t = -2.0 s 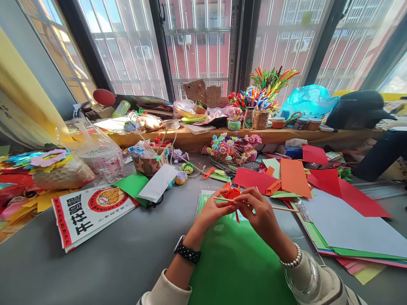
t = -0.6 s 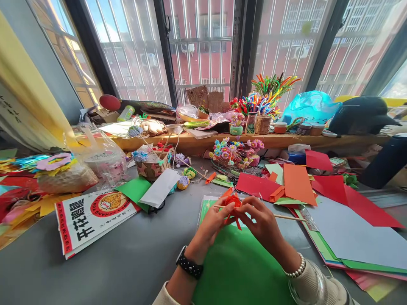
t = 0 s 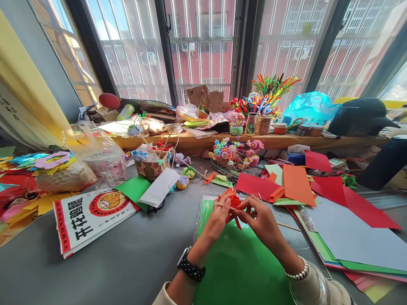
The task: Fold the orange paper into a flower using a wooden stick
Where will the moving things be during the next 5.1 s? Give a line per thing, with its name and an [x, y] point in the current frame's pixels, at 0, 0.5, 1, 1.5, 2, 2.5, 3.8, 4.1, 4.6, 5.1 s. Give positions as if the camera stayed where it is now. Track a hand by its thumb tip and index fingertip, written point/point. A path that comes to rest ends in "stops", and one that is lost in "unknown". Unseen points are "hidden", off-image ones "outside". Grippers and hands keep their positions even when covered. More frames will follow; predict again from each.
thin wooden stick: [258, 217] [259, 212] [261, 212] [261, 212] [268, 212] [265, 213] [259, 210] [257, 212] [259, 211] [254, 212]
left hand: [231, 198]/[233, 194] [246, 218]/[233, 190] [244, 216]/[242, 204] [241, 217]/[228, 190] [234, 213]/[240, 210] [232, 212]/[235, 212] [236, 215]/[217, 180] [240, 218]/[234, 191] [245, 216]/[235, 193] [241, 213]/[232, 197]
right hand: [236, 208]/[238, 212] [240, 207]/[239, 209] [240, 209]/[237, 210] [241, 208]/[239, 203] [240, 209]/[241, 211] [236, 212]/[238, 214] [245, 210]/[243, 212] [243, 212]/[240, 213] [241, 210]/[239, 211] [237, 208]/[238, 213]

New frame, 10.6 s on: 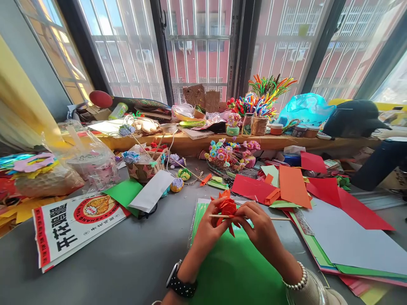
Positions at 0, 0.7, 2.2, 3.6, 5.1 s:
orange paper flower: [228, 208] [228, 210] [229, 209] [230, 216] [223, 212]
thin wooden stick: [251, 218] [250, 221] [256, 223] [272, 213] [262, 225]
left hand: [233, 220]/[227, 201] [236, 224]/[230, 202] [236, 230]/[230, 201] [233, 235]/[229, 203] [228, 220]/[225, 201]
right hand: [235, 216]/[236, 221] [236, 217]/[236, 222] [237, 219]/[235, 223] [258, 210]/[249, 201] [239, 216]/[231, 214]

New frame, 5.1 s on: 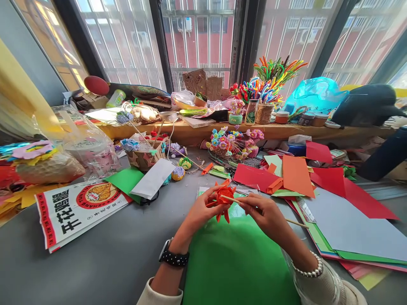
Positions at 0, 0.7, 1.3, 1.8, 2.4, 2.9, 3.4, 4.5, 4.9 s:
orange paper flower: [224, 199] [228, 202] [229, 205] [228, 207] [228, 206] [232, 198] [234, 197] [232, 199] [231, 201]
left hand: [230, 207]/[226, 188] [234, 212]/[231, 191] [235, 212]/[231, 195] [235, 211]/[234, 199] [235, 212]/[233, 199] [234, 211]/[229, 188] [231, 207]/[232, 202] [234, 209]/[231, 189] [234, 204]/[227, 187]
right hand: [241, 203]/[233, 201] [238, 207]/[236, 205] [237, 208]/[235, 211] [240, 207]/[234, 210] [236, 207]/[235, 210] [240, 206]/[237, 209] [240, 205]/[239, 206] [241, 204]/[236, 204] [238, 204]/[233, 204]

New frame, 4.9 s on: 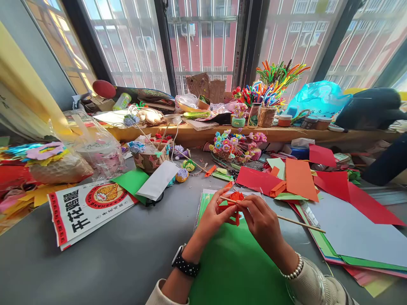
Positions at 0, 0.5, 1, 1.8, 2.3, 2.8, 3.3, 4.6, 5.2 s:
thin wooden stick: [272, 214] [265, 213] [271, 212] [268, 211] [269, 213] [265, 211] [263, 212] [270, 217] [270, 217]
left hand: [237, 206]/[231, 189] [240, 207]/[237, 192] [241, 207]/[236, 191] [241, 211]/[237, 193] [237, 208]/[226, 183] [238, 216]/[237, 193] stops
right hand: [242, 206]/[237, 206] [240, 201]/[242, 208] [244, 203]/[239, 202] [242, 203]/[240, 203] [243, 204]/[238, 203] [241, 208]/[237, 208] [242, 209]/[237, 211] [240, 214]/[241, 216] [243, 214]/[242, 222]

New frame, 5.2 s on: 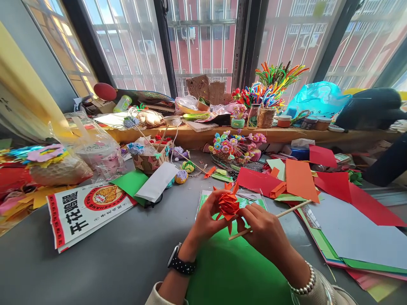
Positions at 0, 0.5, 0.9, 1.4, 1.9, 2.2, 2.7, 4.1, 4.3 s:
orange paper flower: [229, 206] [229, 209] [232, 210] [231, 214] [232, 216] [232, 217] [231, 216] [227, 201] [229, 199]
thin wooden stick: [270, 219] [269, 221] [272, 218] [264, 219] [263, 222] [262, 225] [261, 223] [262, 217] [264, 216]
left hand: [235, 219]/[230, 195] [235, 219]/[232, 199] [234, 220]/[234, 195] [233, 225]/[236, 199] [234, 227]/[236, 202] [234, 225]/[236, 204] [233, 226]/[238, 205] [226, 200]/[231, 205] [219, 192]/[231, 198]
right hand: [242, 216]/[242, 224] [242, 216]/[242, 226] [238, 221]/[240, 205] [237, 221]/[235, 203] [237, 221]/[236, 206] [238, 221]/[235, 207] [237, 222]/[234, 207] [240, 215]/[232, 203] [242, 210]/[237, 205]

